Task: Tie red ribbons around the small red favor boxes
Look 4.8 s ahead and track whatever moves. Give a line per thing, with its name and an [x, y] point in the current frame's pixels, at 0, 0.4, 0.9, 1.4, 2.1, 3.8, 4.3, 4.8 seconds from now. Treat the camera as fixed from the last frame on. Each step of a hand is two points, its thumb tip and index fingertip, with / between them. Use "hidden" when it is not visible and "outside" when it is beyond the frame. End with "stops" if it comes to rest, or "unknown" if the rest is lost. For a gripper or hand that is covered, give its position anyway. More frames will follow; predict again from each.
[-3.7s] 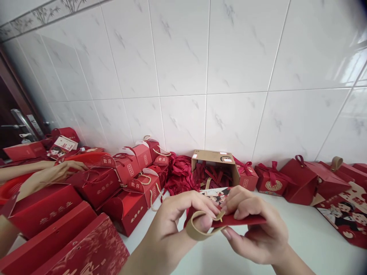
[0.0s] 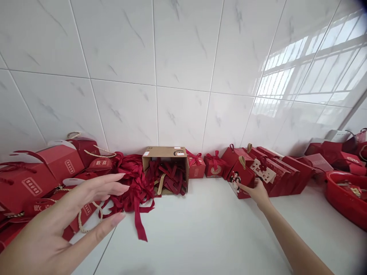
tan handle strap: [161, 184] [161, 184] [161, 184] [161, 184] hidden [163, 188] [166, 191] [166, 191]
right hand: [239, 181]/[248, 178] [240, 183]/[250, 182] [211, 193]/[207, 193] [144, 257]/[133, 251] [119, 218]/[147, 166] [164, 187]/[166, 183] [165, 186]/[167, 182] [165, 181]/[168, 174]

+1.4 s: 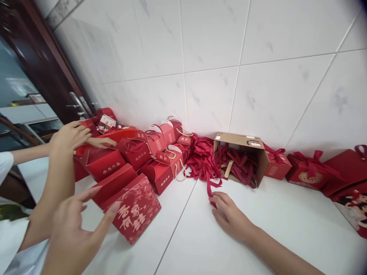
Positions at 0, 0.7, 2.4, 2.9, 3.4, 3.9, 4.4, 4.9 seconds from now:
red floral favor box with Chinese characters: [135, 210] [208, 187] hidden hidden hidden [210, 179] [214, 174] [214, 174]
tan handle strap: [228, 170] hidden [229, 167] [232, 171] [231, 171] [233, 174] [250, 186] [249, 193]
left hand: [119, 202]/[102, 187] [201, 167]/[204, 163] unknown
right hand: [216, 211]/[208, 202] [221, 174]/[238, 141] [230, 167]/[232, 164] [231, 166]/[232, 163] [231, 162]/[234, 156] [231, 159]/[229, 159] [247, 178]/[251, 172] [242, 186]/[242, 180]

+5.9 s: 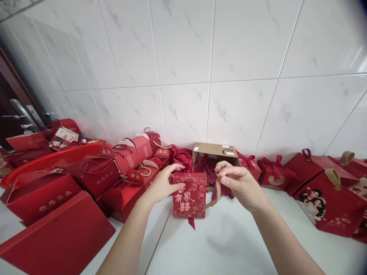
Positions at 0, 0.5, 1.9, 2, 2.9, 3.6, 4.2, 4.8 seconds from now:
red floral favor box with Chinese characters: [189, 196] [192, 197] [213, 192] [212, 189] [216, 184] [205, 199] [217, 199] [220, 201]
tan handle strap: [216, 194] [199, 200] [203, 183] [203, 182] [195, 172] [177, 216] [199, 217] [193, 204]
left hand: [184, 183]/[184, 168] [190, 180]/[188, 181] [212, 187]/[199, 174] [204, 182]/[195, 165] [186, 176]/[187, 182] [176, 174]/[181, 177] [201, 195]/[216, 193] [207, 196]/[213, 193]
right hand: [219, 179]/[219, 178] [196, 187]/[196, 185] [215, 179]/[228, 181] [213, 176]/[225, 178] [215, 161]/[224, 164] [205, 214]/[219, 210] [211, 210]/[225, 209] [210, 210]/[224, 208]

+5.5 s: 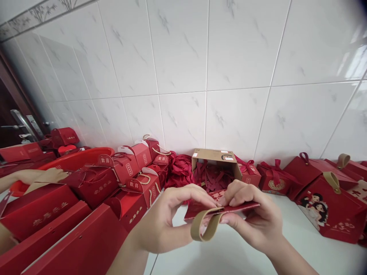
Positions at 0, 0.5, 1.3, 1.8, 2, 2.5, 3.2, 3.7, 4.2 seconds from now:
red floral favor box with Chinese characters: [218, 207] [211, 188] [211, 205] [207, 219] [208, 220] [226, 222] [255, 214] [273, 247] outside
tan handle strap: [204, 225] [209, 228] [207, 222] [204, 186] [201, 185] [201, 177] [207, 183] [220, 216] [227, 265]
left hand: [213, 226]/[218, 212] [205, 208]/[222, 214] [207, 214]/[219, 209] [206, 191]/[201, 181] [206, 191]/[206, 186] [203, 179]/[205, 178] [211, 187]/[214, 177] [219, 210]/[223, 195] outside/[239, 209]
right hand: [221, 216]/[235, 211] [224, 210]/[218, 195] [226, 208]/[221, 213] [216, 194]/[218, 197] [211, 195]/[215, 197] outside/[242, 212] [279, 209]/[276, 192] [290, 215]/[273, 189] [292, 236]/[255, 199]

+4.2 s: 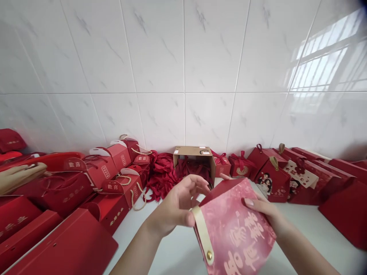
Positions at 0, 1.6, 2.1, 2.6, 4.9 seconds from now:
plain red favor box: [72, 247] [72, 247] outside [70, 264] [126, 187]

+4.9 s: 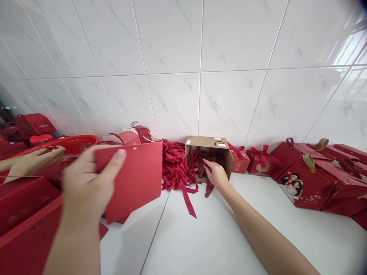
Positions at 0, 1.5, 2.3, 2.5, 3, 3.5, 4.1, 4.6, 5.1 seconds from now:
plain red favor box: [132, 180] [153, 183] [180, 189] [200, 201] [190, 194] [201, 205] [213, 204] [214, 198] [203, 215]
dark red handle strap: [209, 183] [197, 244] [210, 190] [204, 183] [221, 183] [206, 190] [212, 221] [211, 205] [170, 208]
left hand: [124, 153]/[118, 152] [192, 199]/[204, 199] [174, 169]/[157, 145] [182, 172]/[177, 164] [170, 165]/[168, 166] [185, 182]/[184, 182] [199, 214]/[200, 215] [215, 205]/[187, 171] [169, 205]/[167, 201]
right hand: [205, 166]/[202, 162] [205, 204]/[210, 205] [204, 183]/[204, 183] [211, 180]/[214, 189] [229, 176]/[238, 173] [206, 185]/[203, 188] [220, 197]/[228, 184] [224, 196]/[243, 195] [209, 220]/[221, 221]

